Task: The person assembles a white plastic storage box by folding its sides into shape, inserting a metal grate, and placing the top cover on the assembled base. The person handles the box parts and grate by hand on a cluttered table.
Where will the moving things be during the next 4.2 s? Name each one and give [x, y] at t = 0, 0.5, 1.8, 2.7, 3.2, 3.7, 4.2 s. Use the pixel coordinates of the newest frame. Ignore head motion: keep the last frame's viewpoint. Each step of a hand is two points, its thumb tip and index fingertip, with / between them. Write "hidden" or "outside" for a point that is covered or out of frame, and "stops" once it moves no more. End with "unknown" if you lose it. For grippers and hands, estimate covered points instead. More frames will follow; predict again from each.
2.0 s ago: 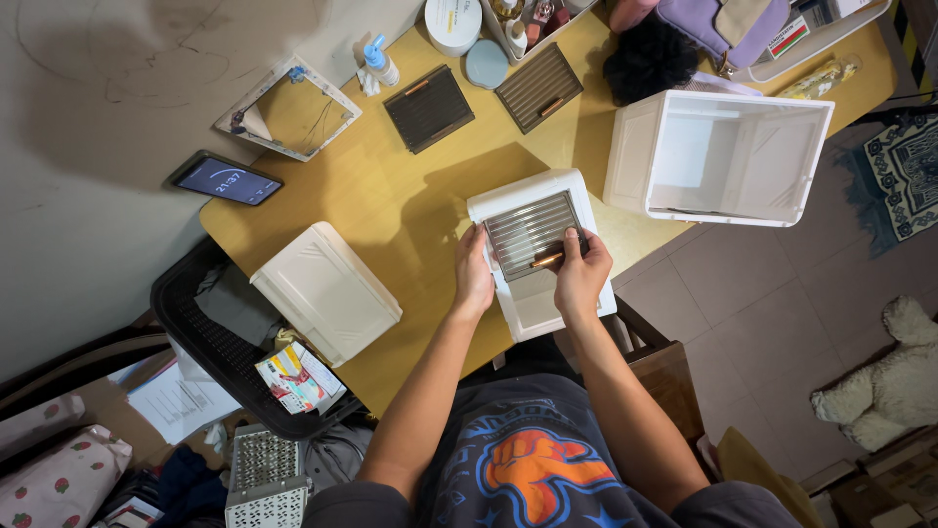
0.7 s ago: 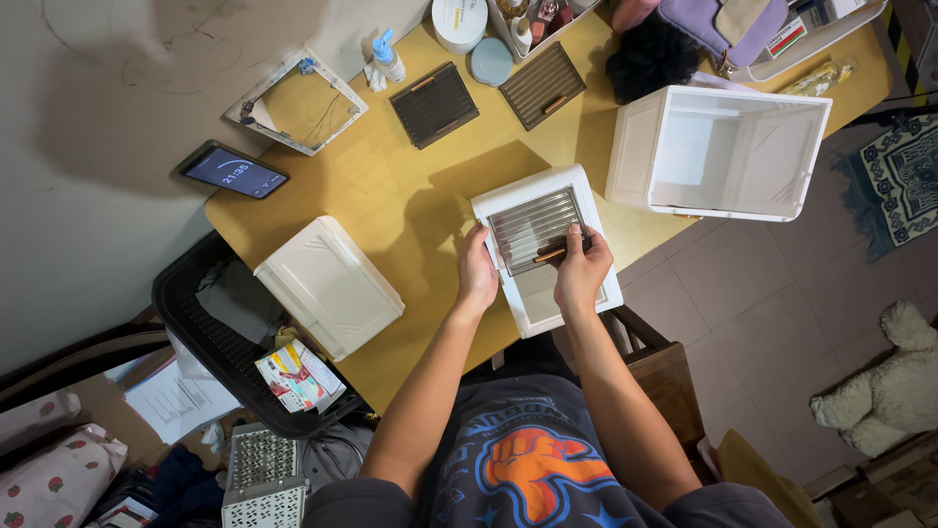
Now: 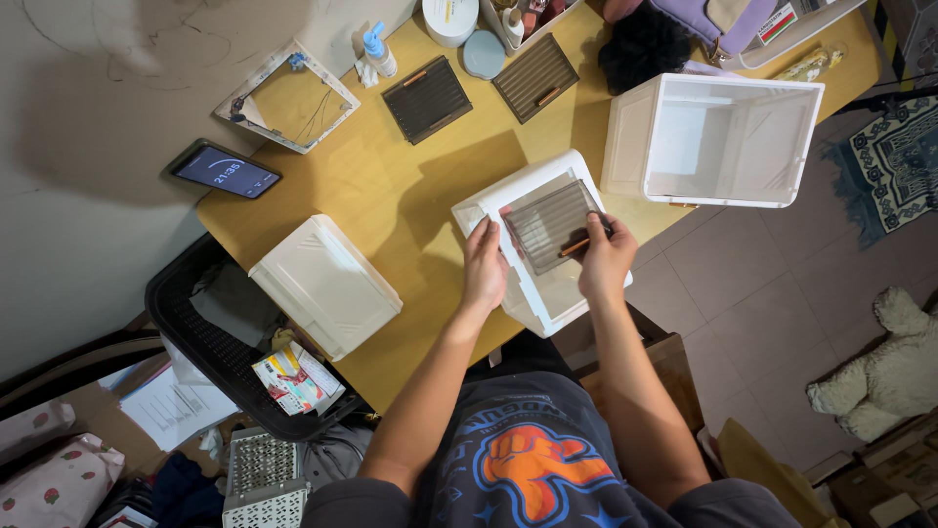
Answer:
white plastic storage box: [539, 246] [532, 243] [538, 240] [547, 233] stops
left hand: [494, 221]/[510, 210] [496, 224]/[511, 210] [492, 226]/[509, 213] [488, 227]/[497, 221] stops
right hand: [594, 215]/[587, 216] [596, 203]/[589, 205] [587, 199]/[579, 203] [527, 231]/[534, 231] [534, 223]/[541, 223] stops

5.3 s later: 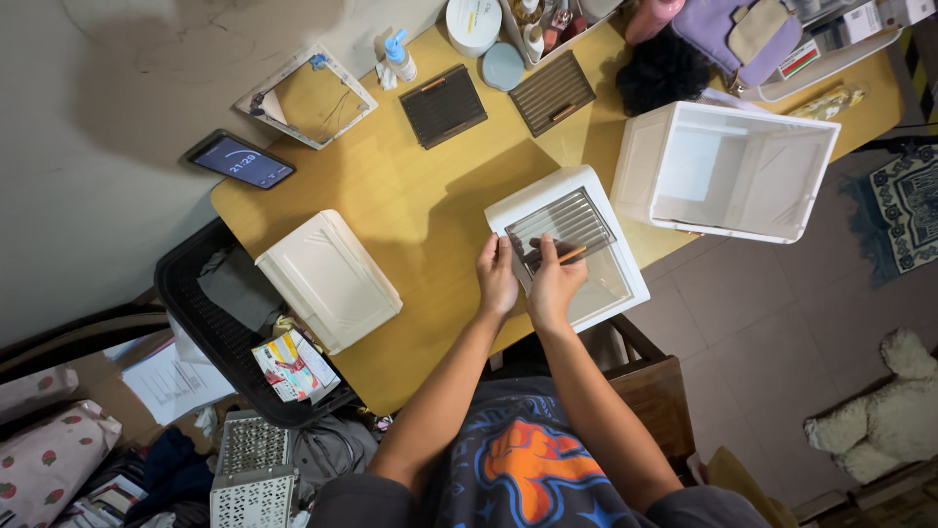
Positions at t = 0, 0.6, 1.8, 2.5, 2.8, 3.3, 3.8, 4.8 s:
white plastic storage box: [566, 249] [567, 267] [535, 261] stops
ribbed translucent brown door panel: [560, 232] [543, 203] [508, 175] stops
ribbed translucent brown door panel: [551, 92] [551, 92] [565, 101] [616, 177] [578, 269] [528, 309] [535, 304] [574, 295]
left hand: [503, 238]/[514, 231] [502, 229]/[512, 240] [480, 245]/[447, 233] [529, 286]/[517, 256] [551, 312]/[564, 290] [492, 356]/[506, 341] [511, 315]/[515, 300] [558, 341]/[565, 319]
right hand: [547, 235]/[547, 236] [522, 225]/[538, 219] [575, 126]/[570, 117] [635, 236]/[629, 227] [593, 350]/[595, 333] [579, 417]/[597, 402] [597, 381]/[608, 355] [590, 300]/[594, 284]

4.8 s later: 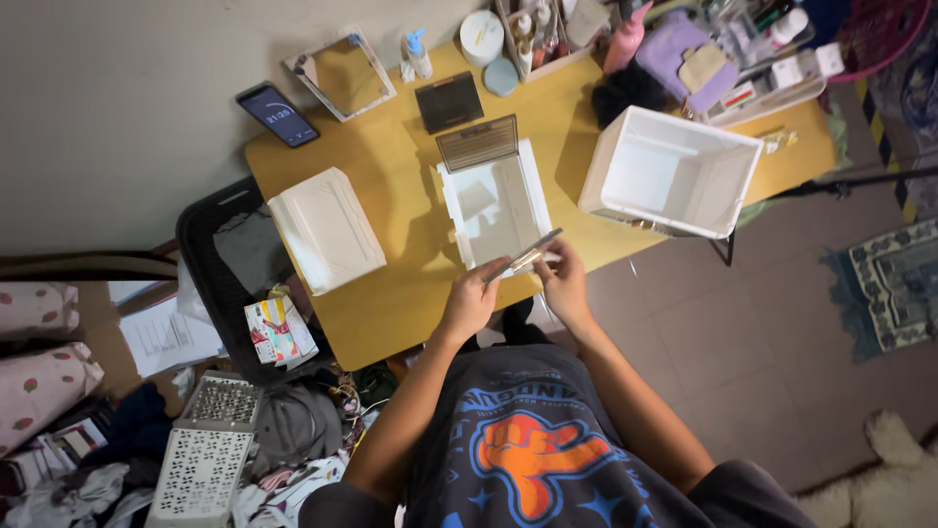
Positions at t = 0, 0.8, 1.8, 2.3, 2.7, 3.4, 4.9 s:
ribbed translucent brown door panel: [523, 255] [521, 264] [514, 264] [513, 262] [509, 261] [506, 262] [498, 267]
left hand: [499, 277]/[507, 257] [472, 273]/[479, 243] [474, 268]/[479, 251] [475, 266]/[479, 250] [473, 267]/[477, 251] [477, 268]/[481, 254] [481, 270]/[483, 260]
right hand: [535, 256]/[540, 246] [554, 270]/[543, 249] [549, 268]/[540, 251] [550, 268]/[541, 248] [546, 266]/[538, 250] [543, 267]/[540, 260] [526, 266]/[525, 263]

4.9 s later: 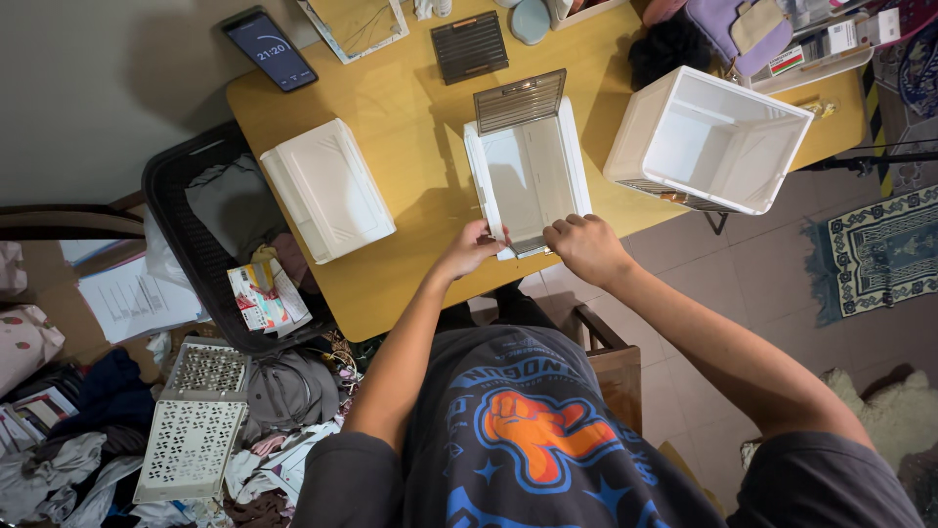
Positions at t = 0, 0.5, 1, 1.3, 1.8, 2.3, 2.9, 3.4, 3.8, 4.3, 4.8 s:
ribbed translucent brown door panel: [519, 101] [519, 101] [519, 101] [519, 101] [519, 101] [519, 101] [510, 115] [515, 157] stops
ribbed translucent brown door panel: [533, 245] [529, 245] [527, 245] [527, 240] [527, 220] [530, 224] stops
left hand: [503, 244]/[505, 233] [504, 245]/[502, 233] [501, 243]/[499, 230] [498, 243]/[500, 228] [503, 244]/[501, 224] [506, 223]/[497, 209] [472, 141]/[464, 125] [490, 180]/[478, 170] [494, 194]/[478, 183] [489, 192]/[480, 194] [489, 192]/[484, 204]
right hand: [562, 245]/[562, 241] [562, 243]/[561, 238] [559, 240]/[558, 236] [559, 237]/[555, 231] [545, 226]/[524, 188] [547, 228]/[525, 188] [550, 101]/[552, 74] [561, 164]/[565, 150] [555, 174]/[562, 160] stops

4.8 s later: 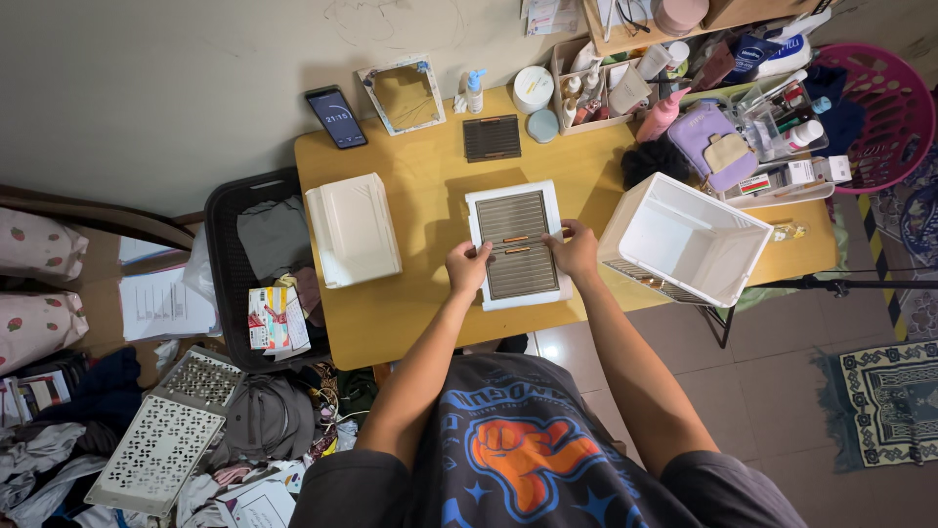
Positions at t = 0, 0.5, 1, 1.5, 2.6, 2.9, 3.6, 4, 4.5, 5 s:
white plastic storage box: [517, 243] [515, 236] [514, 228] [530, 216] [514, 241] [499, 243] [476, 244] [470, 241] [475, 230] [475, 230]
white plastic storage box: [686, 239] [686, 239] [686, 239] [686, 239] [686, 239] [686, 239] [686, 239] [686, 239] [686, 239] [663, 216]
ribbed translucent brown door panel: [511, 217] [510, 209] [530, 202] [579, 267] [525, 298] hidden hidden hidden hidden hidden
ribbed translucent brown door panel: [520, 270] [520, 263] [525, 260] [541, 279] [494, 284] hidden hidden hidden hidden hidden
left hand: [489, 244]/[484, 254] [485, 242]/[482, 250] [498, 232]/[497, 232] [540, 269]/[536, 260] [484, 278]/[496, 276] [470, 282]/[479, 281] [463, 283]/[473, 275] [458, 283]/[466, 277] [557, 231]/[554, 209] [601, 217]/[599, 218]
right hand: [544, 237]/[558, 226] [546, 229]/[553, 224] [560, 239]/[552, 243] [631, 218]/[602, 221] [564, 253]/[552, 249] [550, 247]/[537, 245] [532, 229]/[518, 226] [541, 227]/[529, 228] [732, 256]/[748, 253] [711, 253]/[715, 234]

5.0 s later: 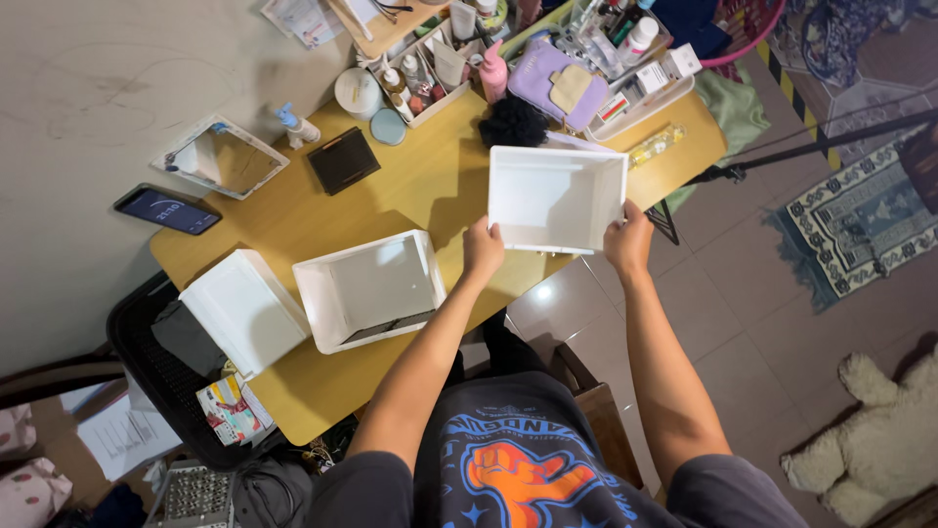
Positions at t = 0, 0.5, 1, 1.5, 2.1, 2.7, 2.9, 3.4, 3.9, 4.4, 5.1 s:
white plastic storage box: [369, 290] [369, 290] [369, 290] [383, 294] [349, 303] [487, 246] [510, 234] [514, 229] [518, 227] [518, 226] [532, 222]
white plastic storage box: [557, 199] [515, 225] [505, 239] [505, 239] [505, 239] [505, 239] [505, 239] [505, 239] hidden hidden hidden
ribbed translucent brown door panel: hidden hidden hidden hidden hidden [516, 315] [541, 301] [549, 292] hidden hidden hidden
ribbed translucent brown door panel: hidden hidden hidden hidden hidden [449, 314] [475, 305] [482, 300] hidden hidden hidden
left hand: [497, 223]/[496, 223] [466, 266]/[451, 250] [370, 302]/[337, 288] [343, 324]/[347, 314] [283, 338]/[294, 321] [397, 279]/[404, 251] [425, 271]/[425, 244] [432, 259]/[445, 239] [437, 254]/[454, 238] [436, 250]/[457, 236] [425, 205]/[444, 185]
right hand: [617, 222]/[615, 200] [578, 232]/[572, 211] [516, 278]/[519, 273] [442, 305]/[445, 287] [435, 327]/[442, 301] [580, 284]/[578, 261] [600, 267]/[598, 245] [602, 260]/[597, 235] [600, 258]/[596, 232] [598, 258]/[596, 233] [603, 170]/[586, 168]

